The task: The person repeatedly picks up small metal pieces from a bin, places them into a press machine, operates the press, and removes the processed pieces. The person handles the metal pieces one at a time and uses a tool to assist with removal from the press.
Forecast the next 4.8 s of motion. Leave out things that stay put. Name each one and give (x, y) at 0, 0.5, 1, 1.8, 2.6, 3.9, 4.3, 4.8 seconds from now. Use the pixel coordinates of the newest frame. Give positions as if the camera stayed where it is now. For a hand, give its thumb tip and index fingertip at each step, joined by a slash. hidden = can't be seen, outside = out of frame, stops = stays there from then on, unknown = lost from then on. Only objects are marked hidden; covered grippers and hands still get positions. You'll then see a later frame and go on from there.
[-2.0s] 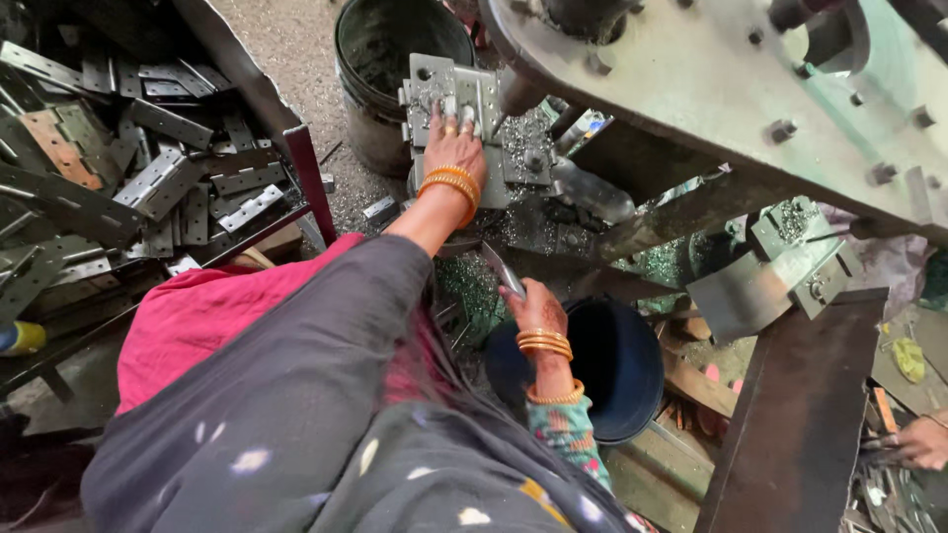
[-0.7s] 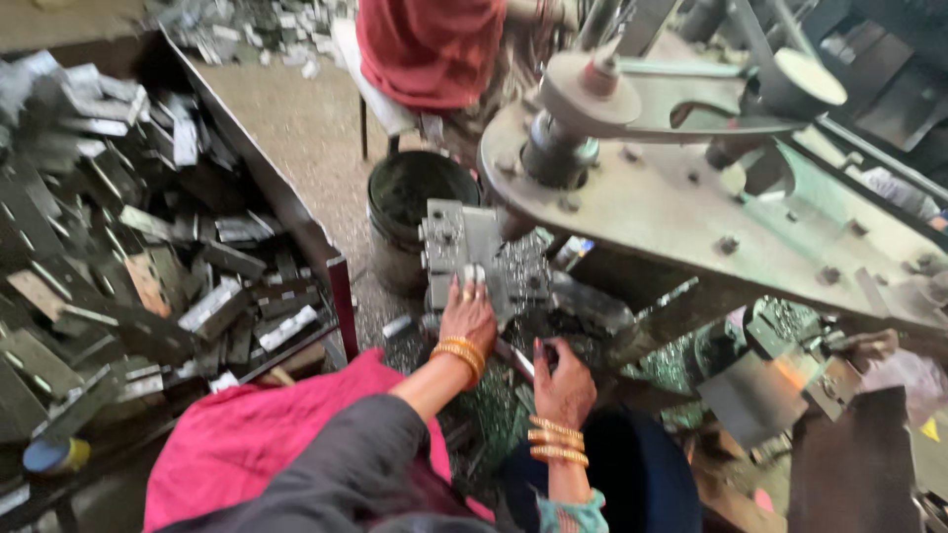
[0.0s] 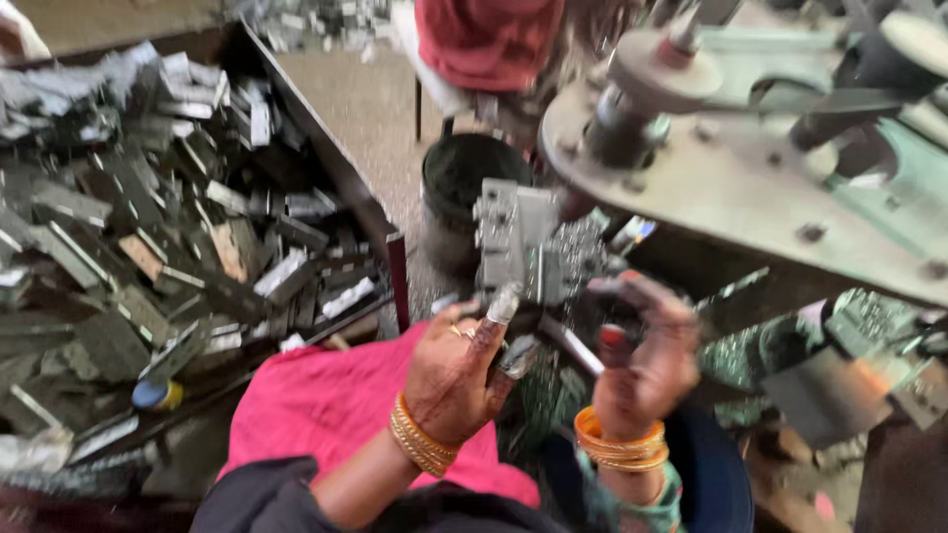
steel hinge with holes: (539, 274) (539, 274) (539, 274) (539, 274) (539, 274) (537, 222) (531, 224) (544, 236)
metal machine lever with black knob: (575, 348) (575, 348) (575, 348) (575, 348) (558, 319) (548, 357) (545, 361) (568, 328)
left hand: (518, 368)/(503, 303) (487, 363)/(478, 312) (434, 370)/(427, 332) (356, 374)/(329, 351) (513, 282)/(500, 258) (529, 256)/(526, 250) (527, 255)/(530, 243) (542, 269)/(542, 242)
right hand: (608, 333)/(635, 298) (520, 451)/(541, 404) (561, 333)/(577, 308) (572, 235)/(646, 203) (567, 341)/(580, 333) (546, 377)/(553, 369) (537, 379)/(546, 376) (589, 334)/(598, 333)

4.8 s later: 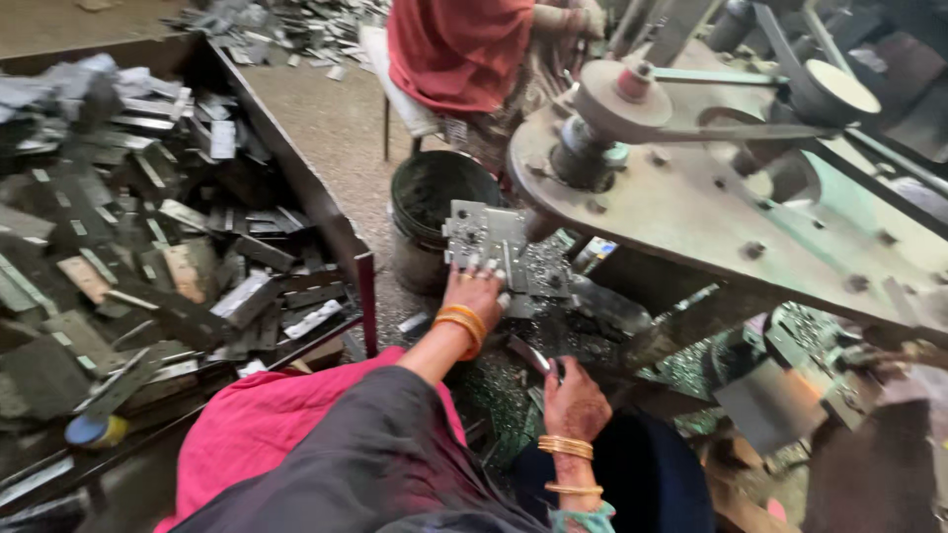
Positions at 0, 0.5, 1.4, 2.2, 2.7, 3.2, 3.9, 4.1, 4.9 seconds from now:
steel hinge with holes: (504, 266) (501, 255) (499, 238) (488, 226) stops
shiny steel hinge with holes: (313, 318) (313, 318) (313, 318) (313, 318) (313, 318) (311, 292) (270, 318) (236, 328) (305, 329)
metal machine lever with black knob: (532, 355) (524, 355) (523, 366) (510, 388) (512, 335) (513, 331) hidden hidden (529, 344)
left hand: (504, 296)/(503, 269) (549, 247)/(531, 173) (492, 272)/(489, 260) (460, 294)/(461, 267) (296, 322)/(284, 303) (297, 318)/(297, 326) (267, 337)/(263, 333) (246, 340)/(233, 340) (300, 336)/(298, 324)
right hand: (552, 360)/(561, 359) (544, 363)/(552, 364) (523, 389)/(538, 386) (511, 405)/(523, 404) (528, 322)/(543, 326) (526, 322)/(545, 292) (440, 356)/(464, 341) (458, 400)/(476, 364) (544, 356)/(548, 338)

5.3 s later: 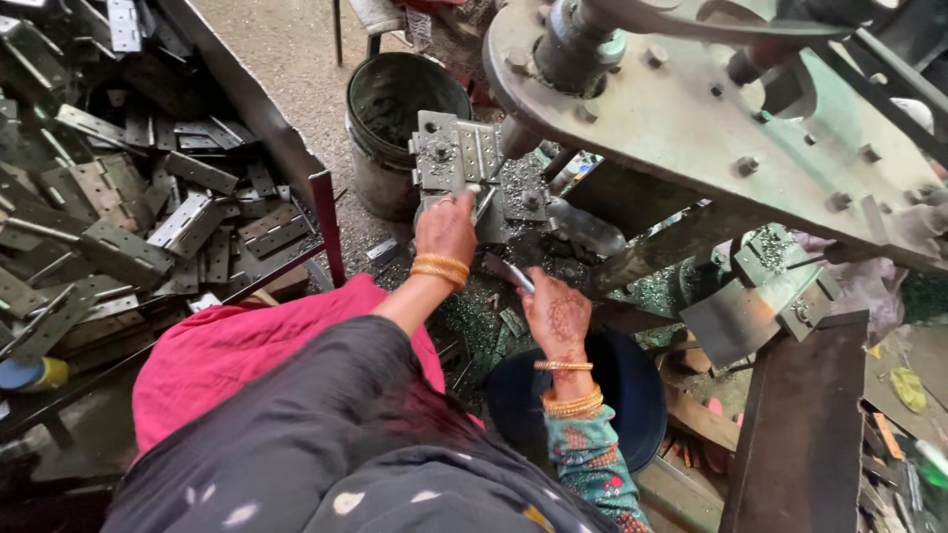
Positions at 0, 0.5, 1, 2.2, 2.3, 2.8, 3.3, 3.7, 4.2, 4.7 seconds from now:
shiny steel hinge with holes: (484, 212) (489, 200) (487, 191) (476, 153) (478, 146) (499, 224) (513, 242) (505, 208) (505, 188) (491, 195)
metal machine lever with black knob: (512, 274) (511, 275) (509, 303) (500, 325) (500, 319) (523, 282) stops
left hand: (466, 215)/(469, 197) (487, 222)/(479, 198) (485, 211)/(481, 193) (478, 188)/(475, 172) (475, 186)/(471, 175) (489, 246)/(490, 232) (510, 240)/(500, 229) (493, 228)/(491, 201) (498, 215)/(505, 188) (485, 224)/(477, 220)
right hand: (524, 295)/(531, 280) (525, 294)/(538, 292) (520, 330)/(531, 318) (491, 345)/(500, 337) (499, 341)/(512, 339) (536, 276)/(552, 267) (543, 274)/(572, 251) (536, 274)/(557, 258) (541, 272)/(560, 260) (522, 299)/(540, 284)

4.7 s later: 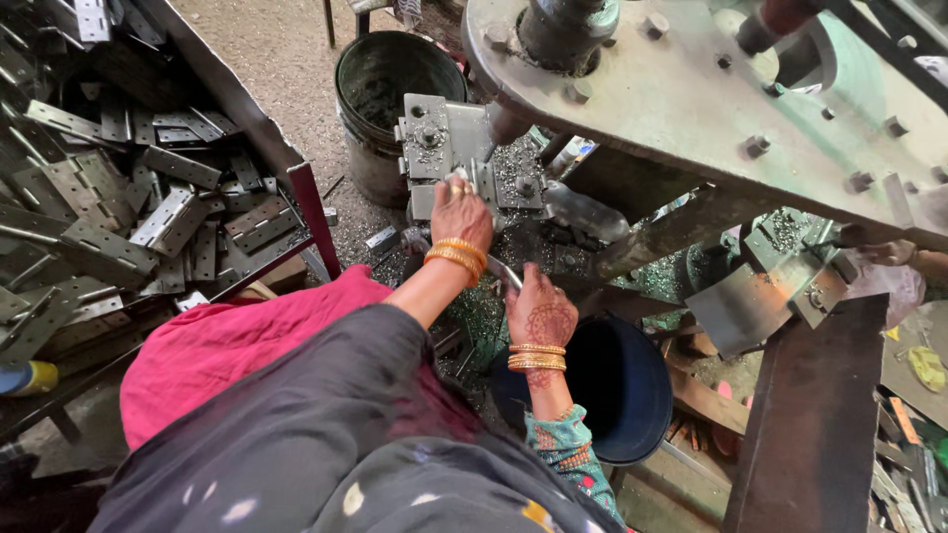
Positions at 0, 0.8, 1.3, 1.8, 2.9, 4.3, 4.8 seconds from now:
shiny steel hinge with holes: (476, 184) (471, 159) (463, 147) (462, 138) (458, 123) stops
grey steel hinge with holes: (169, 221) (169, 221) (169, 221) (169, 221) (307, 244) (467, 206) (471, 190)
metal machine lever with black knob: (505, 274) (492, 302) (495, 290) (501, 282) (501, 287) (501, 271) (508, 271)
left hand: (472, 214)/(464, 210) (467, 193)/(461, 177) (460, 187)/(458, 161) (461, 185)/(461, 172) (318, 255)/(322, 244) (462, 217)/(460, 202) (480, 219)/(470, 206)
right hand: (511, 292)/(530, 275) (492, 322)/(506, 322) (503, 311)/(515, 301) (501, 312)/(517, 316) (532, 278)/(543, 278) (503, 284)/(521, 268) (510, 286)/(518, 262)

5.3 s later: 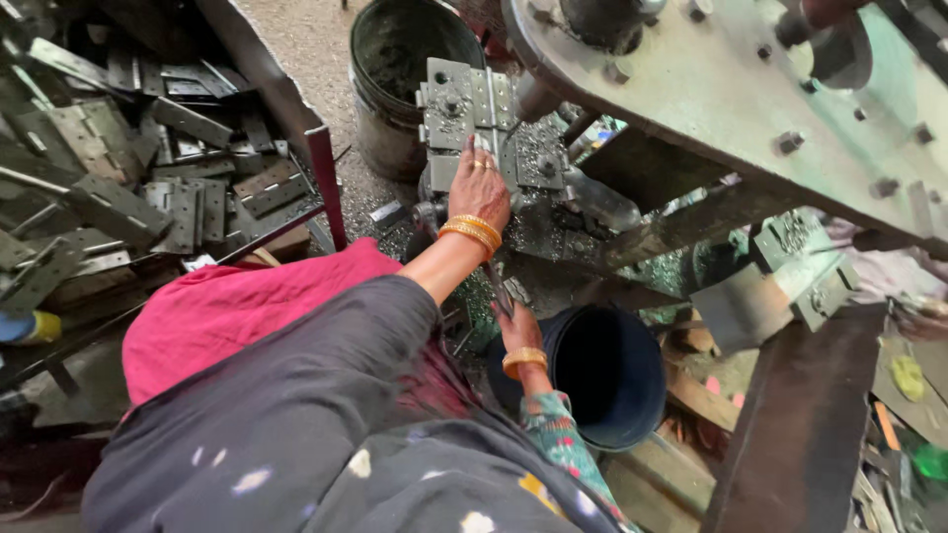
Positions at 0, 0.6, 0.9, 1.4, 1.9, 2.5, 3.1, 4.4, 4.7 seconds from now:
grey steel hinge with holes: (495, 157) (487, 154) (490, 150) (492, 127) (490, 130) (484, 136) (505, 172) (493, 150) (489, 135)
metal machine lever with black knob: (499, 290) (500, 289) (499, 292) (500, 291) (499, 291) (507, 277) (522, 269) (498, 297) (512, 281)
left hand: (495, 187)/(485, 170) (487, 183)/(482, 167) (491, 184)/(488, 165) (483, 168)/(481, 147) (484, 172)/(483, 155) (475, 181)/(474, 157) (514, 181)/(499, 165) (495, 174)/(487, 148) (487, 164)/(480, 149)
right hand: (495, 309)/(503, 308) (498, 300)/(516, 310) (492, 305)/(504, 306) (495, 300)/(510, 303) (494, 308)/(505, 311) (524, 288)/(539, 279) (538, 248)/(547, 252) (492, 305)/(507, 313) (511, 304)/(523, 313)

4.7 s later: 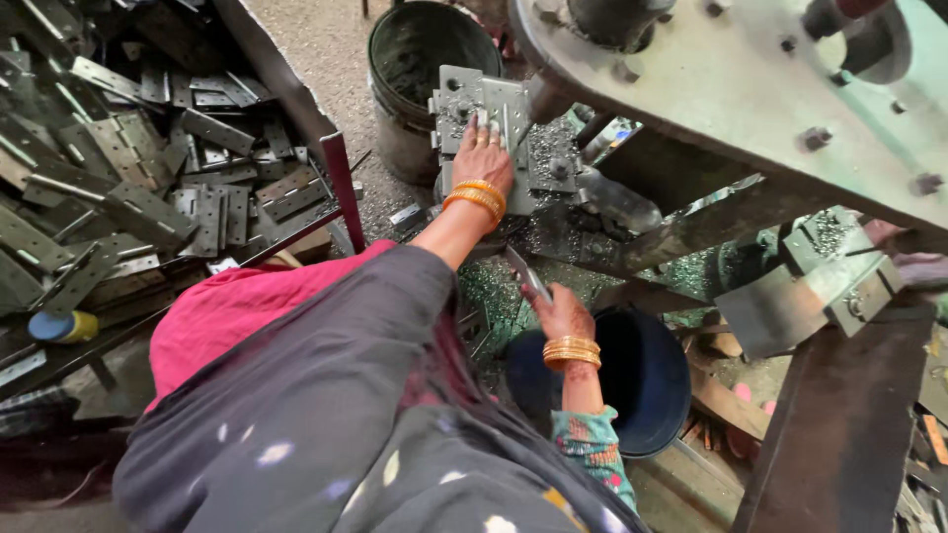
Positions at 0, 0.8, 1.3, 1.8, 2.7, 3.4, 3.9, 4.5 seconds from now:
copper-tinted steel hinge: hidden hidden hidden hidden hidden (247, 202) (384, 208) (509, 191)
half-folded steel hinge: hidden hidden hidden (180, 210) (212, 241) (188, 235) stops
metal machine lever with black knob: (527, 274) (516, 289) (530, 248) (535, 245) (564, 252) (531, 257) (518, 250) (531, 255)
left hand: (501, 155)/(494, 140) (502, 162)/(502, 132) (224, 207)/(198, 190) (261, 222)/(256, 200) (280, 219)/(278, 217) (258, 208)/(246, 199) (363, 200)/(357, 188) (514, 232)/(509, 212)
right hand: (527, 297)/(539, 306) (510, 308)/(522, 306) (554, 227)/(569, 229) (558, 231)/(575, 229) (584, 223)/(598, 236) (553, 243)/(569, 247) (540, 240)/(557, 241) (540, 246)/(557, 250)

